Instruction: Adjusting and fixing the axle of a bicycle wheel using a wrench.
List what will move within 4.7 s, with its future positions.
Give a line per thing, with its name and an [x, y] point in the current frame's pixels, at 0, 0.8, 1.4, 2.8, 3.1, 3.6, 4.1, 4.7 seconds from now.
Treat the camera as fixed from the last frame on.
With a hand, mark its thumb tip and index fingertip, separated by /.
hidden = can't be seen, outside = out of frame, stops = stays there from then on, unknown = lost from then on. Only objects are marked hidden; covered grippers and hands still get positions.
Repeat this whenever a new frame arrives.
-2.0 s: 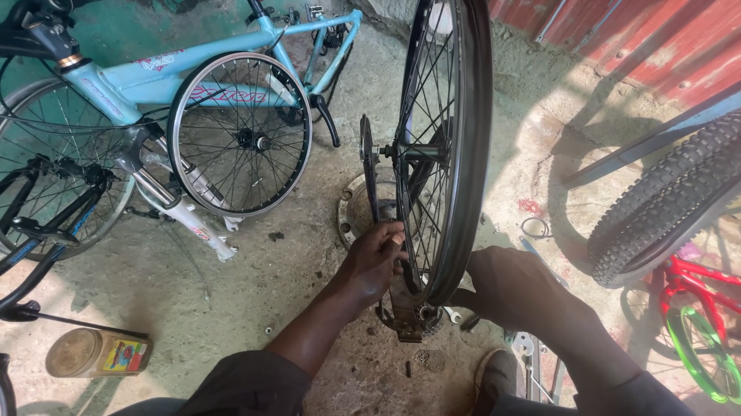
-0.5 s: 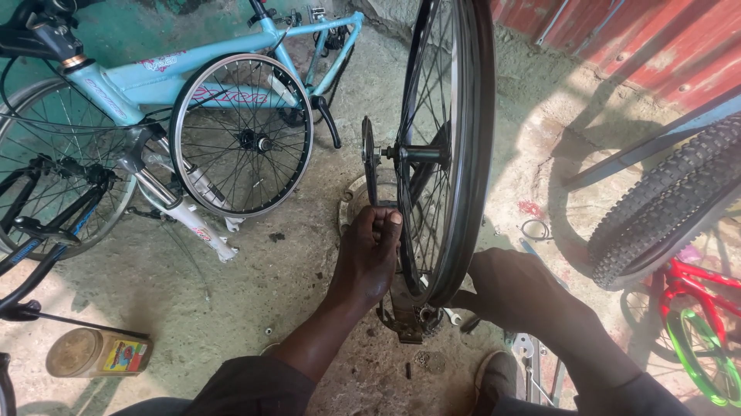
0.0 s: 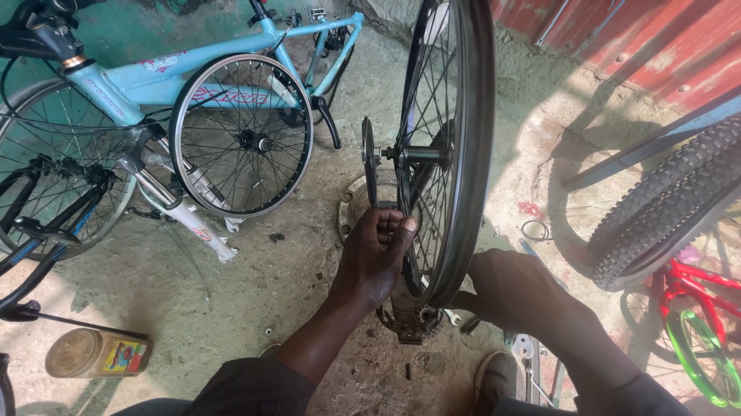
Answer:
left hand: [406, 219]/[401, 220] [395, 228]/[403, 226] [388, 209]/[398, 218] [413, 229]/[399, 214] [414, 226]/[398, 215] [409, 236]/[407, 232] [396, 225]/[401, 232] [393, 197]/[404, 192]
right hand: [439, 299]/[483, 300] [445, 304]/[460, 288] [457, 304]/[458, 286] [454, 308]/[455, 291] [454, 307]/[457, 291] [455, 306]/[458, 290] [452, 304]/[457, 288] [455, 302]/[462, 284]

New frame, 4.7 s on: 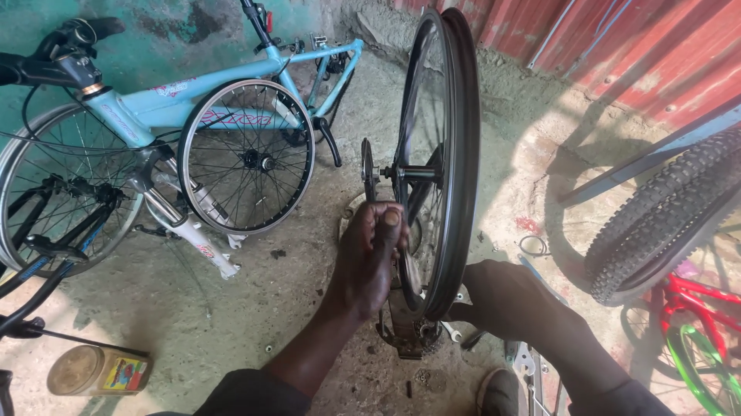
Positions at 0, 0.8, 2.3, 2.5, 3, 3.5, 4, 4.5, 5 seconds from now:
left hand: [391, 216]/[402, 211] [437, 279]/[403, 186] [358, 216]/[399, 229] [354, 205]/[388, 214] [388, 226]/[394, 236] [394, 234]/[394, 234] [394, 233]/[392, 233] [394, 233]/[397, 236] [403, 234]/[427, 241]
right hand: [453, 317]/[460, 299] [453, 316]/[460, 302] [450, 320]/[454, 304] [448, 318]/[456, 303] [449, 319]/[460, 304] [440, 317]/[473, 312] [454, 318]/[459, 307] [449, 318]/[461, 305] [450, 318]/[470, 311]

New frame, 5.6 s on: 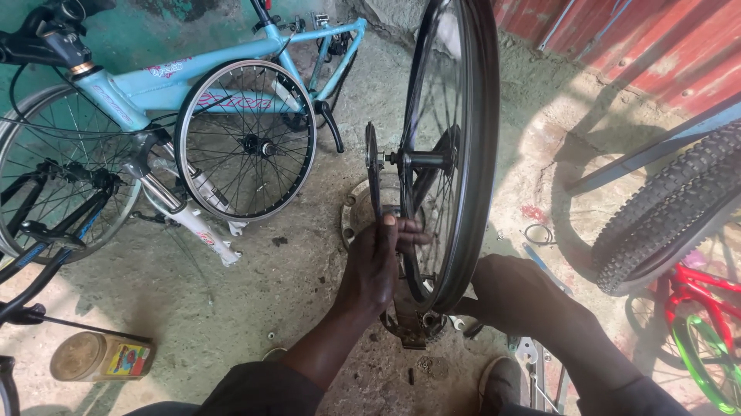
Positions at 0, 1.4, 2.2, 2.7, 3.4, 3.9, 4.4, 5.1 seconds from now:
left hand: [388, 217]/[417, 226] [395, 221]/[399, 233] [374, 196]/[405, 208] [387, 215]/[400, 223] [398, 214]/[407, 171] [398, 220]/[406, 204] [393, 210]/[417, 178] [371, 200]/[405, 221]

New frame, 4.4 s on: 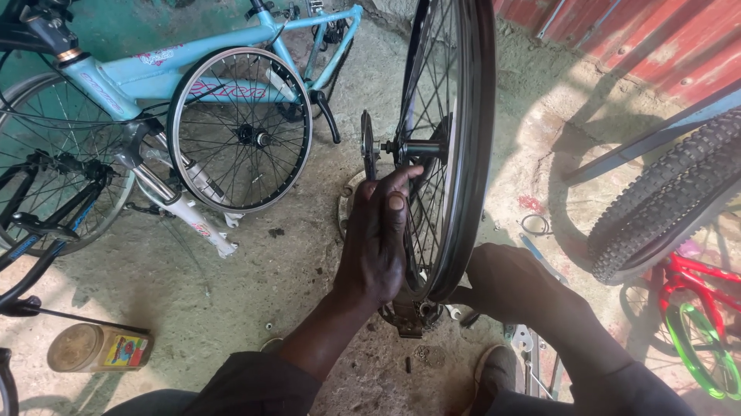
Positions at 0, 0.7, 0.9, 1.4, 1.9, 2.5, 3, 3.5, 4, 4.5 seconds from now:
left hand: [392, 198]/[417, 166] [370, 189]/[404, 211] [341, 175]/[394, 200] [380, 195]/[396, 209] [386, 201]/[397, 212] [393, 205]/[397, 215] [396, 205]/[399, 213] [414, 214]/[404, 219] [409, 228]/[393, 224] [386, 209]/[402, 220]
right hand: [436, 293]/[481, 295] [440, 295]/[475, 295] [436, 292]/[482, 299] [449, 304]/[454, 292] [449, 311]/[446, 296] [429, 303]/[462, 296] [435, 300]/[466, 298] [434, 302]/[461, 296] [448, 289]/[479, 289] [447, 284]/[468, 280]

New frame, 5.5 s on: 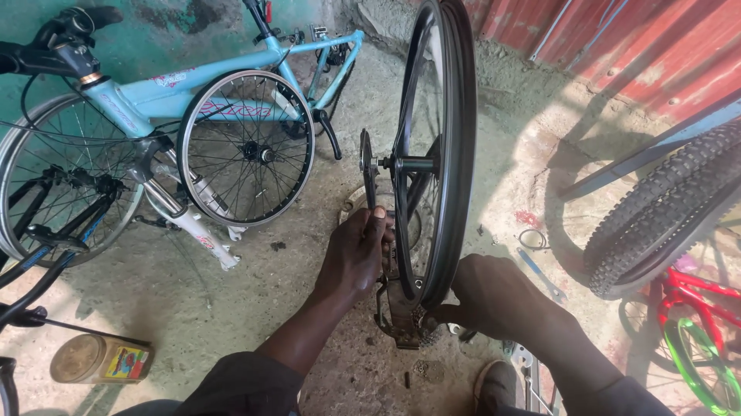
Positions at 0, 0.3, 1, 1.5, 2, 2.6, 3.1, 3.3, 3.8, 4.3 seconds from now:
left hand: [377, 211]/[391, 228] [379, 215]/[391, 231] [384, 222]/[390, 238] [371, 204]/[407, 219] [389, 217]/[417, 236] [399, 252]/[419, 196] [392, 233]/[408, 247] [400, 239]/[417, 279] [380, 224]/[393, 217] [399, 244]/[401, 256]
right hand: [417, 312]/[463, 306] [414, 310]/[462, 305] [436, 318]/[441, 305] [437, 309]/[452, 292] [439, 315]/[444, 297] [457, 296]/[463, 271] [465, 298]/[471, 276] [462, 302]/[471, 280] [457, 322]/[457, 287] [444, 309]/[440, 300]

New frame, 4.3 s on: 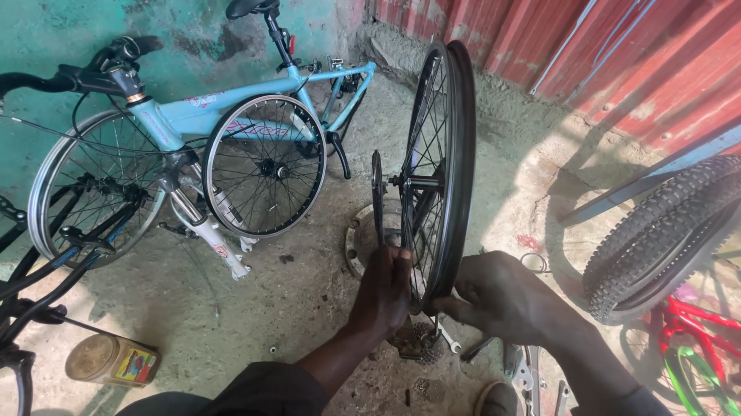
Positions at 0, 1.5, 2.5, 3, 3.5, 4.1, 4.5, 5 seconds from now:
left hand: [405, 252]/[406, 264] [447, 253]/[430, 278] [402, 214]/[427, 252] [413, 263]/[415, 266] [382, 245]/[387, 244] [380, 246]/[379, 250] [384, 250]/[384, 254] [381, 236]/[403, 258]
right hand: [443, 309]/[441, 302] [479, 226]/[476, 230] [429, 245]/[429, 257] [434, 240]/[429, 258] [422, 235]/[413, 262] [458, 303]/[466, 297] [446, 302]/[453, 300] [448, 294]/[461, 280]

